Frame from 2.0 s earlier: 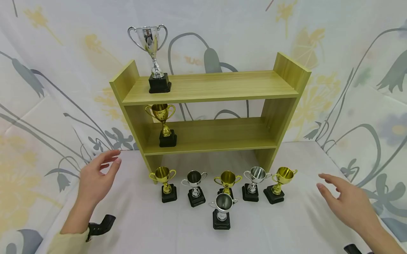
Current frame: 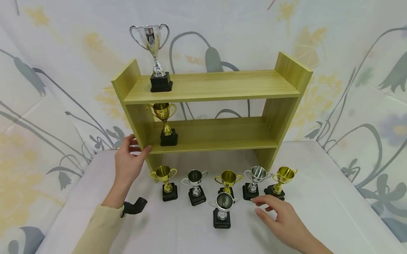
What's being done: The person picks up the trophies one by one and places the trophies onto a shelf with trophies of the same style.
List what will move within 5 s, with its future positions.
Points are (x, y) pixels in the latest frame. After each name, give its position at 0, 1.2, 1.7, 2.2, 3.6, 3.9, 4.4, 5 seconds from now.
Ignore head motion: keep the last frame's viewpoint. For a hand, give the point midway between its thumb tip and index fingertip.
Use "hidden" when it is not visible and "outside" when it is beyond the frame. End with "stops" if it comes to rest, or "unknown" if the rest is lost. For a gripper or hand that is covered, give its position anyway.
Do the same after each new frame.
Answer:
right hand: (254, 205) (227, 211) (225, 210) stops

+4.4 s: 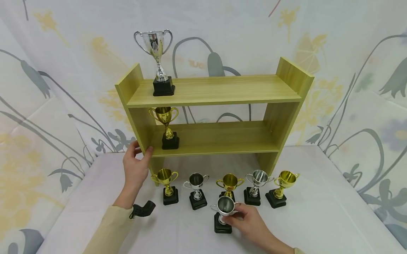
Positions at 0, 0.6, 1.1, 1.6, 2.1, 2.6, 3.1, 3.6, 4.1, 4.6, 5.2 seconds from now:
silver trophy with black base: (224, 215) (224, 216) (225, 214) (225, 213) (226, 212) (228, 209) (230, 206) (231, 203) (232, 199) (233, 195) (233, 192)
right hand: (224, 214) (224, 214) (224, 213) (225, 211) (225, 211) (227, 209) (229, 206) (232, 205) (233, 200) (233, 196) (234, 194)

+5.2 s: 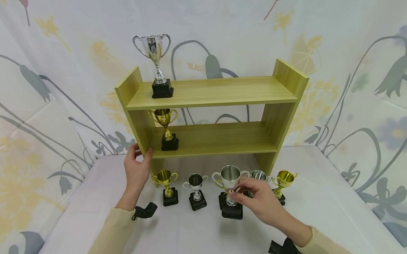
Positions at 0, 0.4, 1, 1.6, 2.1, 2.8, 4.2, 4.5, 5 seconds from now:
silver trophy with black base: (231, 192) (232, 190) (229, 184) (226, 175) (227, 165) (226, 148) (219, 125) (218, 118) (216, 112)
right hand: (232, 194) (233, 193) (229, 186) (227, 179) (227, 169) (227, 152) (220, 128) (218, 121) (216, 114)

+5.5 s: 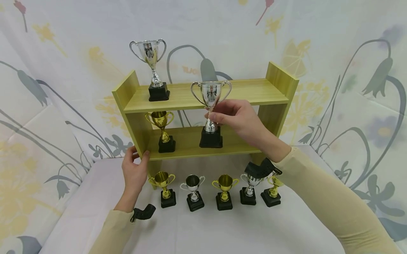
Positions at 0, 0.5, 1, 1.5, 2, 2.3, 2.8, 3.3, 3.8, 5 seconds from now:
silver trophy with black base: (211, 114) (209, 106) (207, 89) (209, 73) (205, 67) (202, 63) (197, 64) (189, 66) stops
right hand: (210, 115) (209, 107) (207, 92) (207, 76) (205, 67) (202, 61) (196, 62) (187, 63) (186, 66) (186, 68)

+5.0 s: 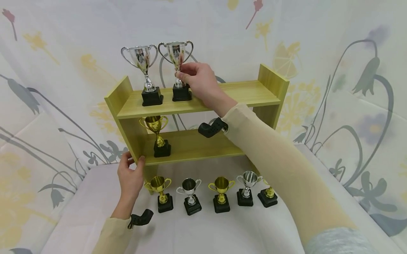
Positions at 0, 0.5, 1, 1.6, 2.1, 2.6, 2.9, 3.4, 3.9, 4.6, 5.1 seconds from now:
right hand: (179, 72) (179, 72) (183, 72) (191, 77) (198, 80) (209, 82) (214, 89) (221, 104) (225, 119) (234, 142) (239, 156)

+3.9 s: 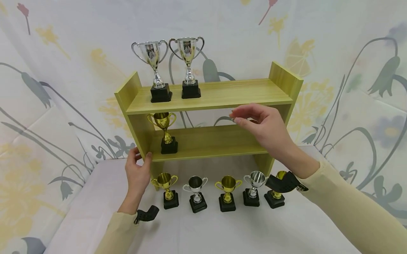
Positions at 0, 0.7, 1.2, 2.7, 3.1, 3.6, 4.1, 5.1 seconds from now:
right hand: (234, 118) (243, 141) (247, 156) (254, 194) (258, 201) (261, 198) (258, 196) (254, 190)

